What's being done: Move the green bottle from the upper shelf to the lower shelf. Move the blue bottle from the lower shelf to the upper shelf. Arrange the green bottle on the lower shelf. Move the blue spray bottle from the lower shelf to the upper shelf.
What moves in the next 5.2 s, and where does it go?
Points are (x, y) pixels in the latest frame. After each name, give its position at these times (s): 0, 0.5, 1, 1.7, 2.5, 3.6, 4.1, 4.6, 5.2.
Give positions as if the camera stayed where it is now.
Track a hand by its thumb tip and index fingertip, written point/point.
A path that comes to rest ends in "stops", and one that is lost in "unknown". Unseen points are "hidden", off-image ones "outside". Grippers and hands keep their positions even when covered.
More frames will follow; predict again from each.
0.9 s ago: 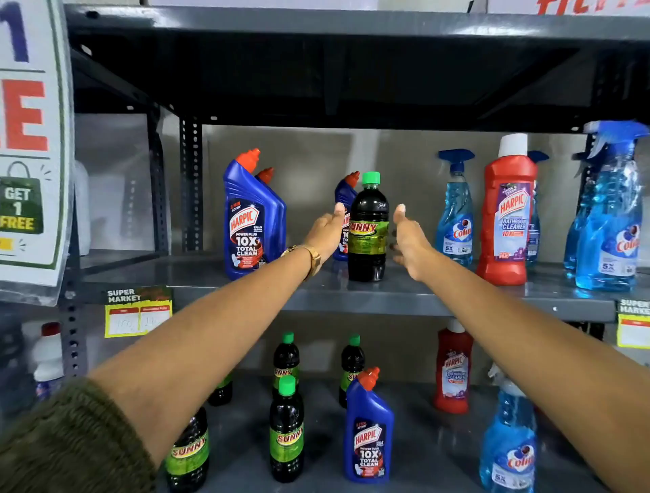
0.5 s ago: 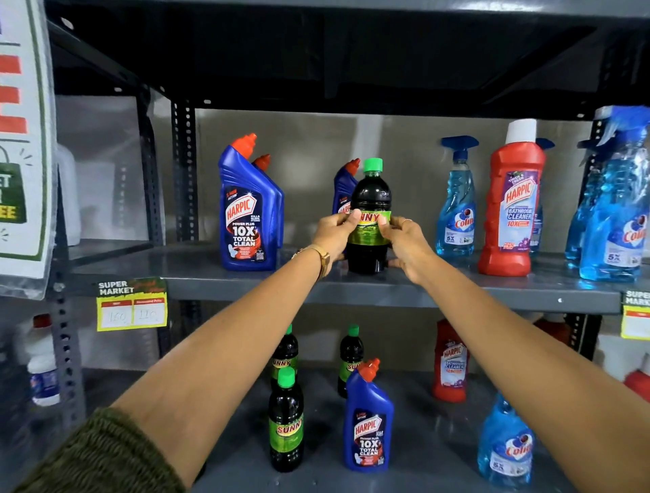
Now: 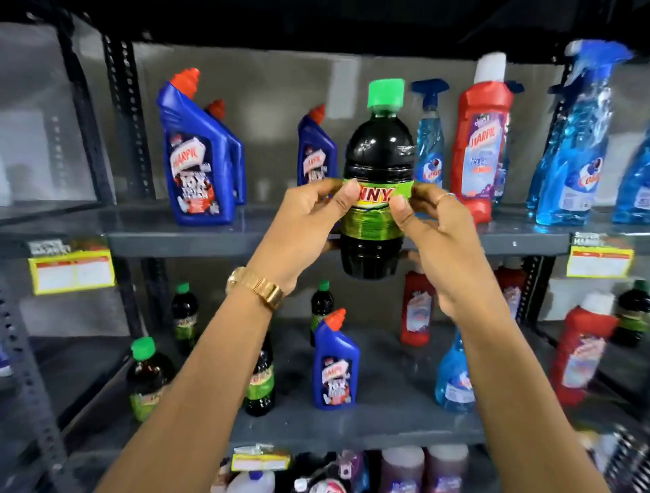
dark Sunny bottle with green cap and label: (377, 187) (403, 375) (397, 377) (397, 377) (397, 377) (388, 372) (334, 370) stops
blue Harpic bottle with orange cap: (336, 364) (336, 364) (336, 364) (336, 403) (328, 161) (326, 175) stops
blue Colin spray bottle: (455, 374) (455, 374) (455, 374) (455, 374) (455, 374) (455, 374) (455, 374) (455, 374) (478, 370)
left hand: (354, 185)/(369, 189) (390, 380)/(389, 376) (374, 399)/(370, 382) (326, 422)/(322, 407) (318, 171)/(309, 157) (381, 380)/(375, 366) (328, 382)/(317, 365) (443, 377)/(430, 352) (466, 411)/(465, 388)
right hand: (390, 195)/(388, 185) (411, 397)/(418, 376) (408, 396)/(418, 387) (352, 415)/(359, 394) (338, 165)/(349, 158) (393, 391)/(398, 370) (339, 387)/(344, 371) (486, 381)/(505, 361) (497, 405)/(496, 387)

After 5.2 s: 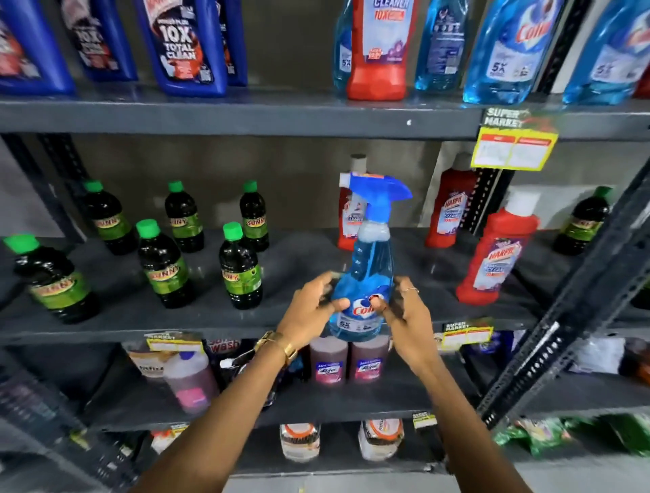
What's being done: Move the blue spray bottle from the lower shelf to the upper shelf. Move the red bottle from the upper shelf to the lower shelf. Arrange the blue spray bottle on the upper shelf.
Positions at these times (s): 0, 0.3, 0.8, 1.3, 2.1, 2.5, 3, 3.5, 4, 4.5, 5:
blue Colin spray bottle: (367, 266) (373, 56) (290, 1) (287, 3) (287, 3) (287, 3) (287, 3) (287, 3) outside (356, 9) (372, 7)
red Harpic bottle with white cap: (382, 41) (382, 41) (382, 41) (382, 41) (429, 88) (381, 248) stops
left hand: (345, 302)/(349, 283) (337, 127)/(343, 85) (265, 25)/(263, 10) outside (401, 155)/(399, 131) (368, 276)/(362, 257) (365, 274)/(358, 258) (371, 221)/(366, 202) (285, 33)/(250, 3) (352, 60)/(338, 46) (374, 55)/(360, 38)
right hand: (374, 298)/(377, 282) (387, 106)/(396, 72) (303, 1)/(318, 8) outside (430, 136)/(429, 123) (388, 270)/(388, 257) (379, 268)/(384, 257) (393, 228)/(396, 215) (317, 22)/(349, 18) (362, 52)/(368, 46) (382, 55)/(388, 47)

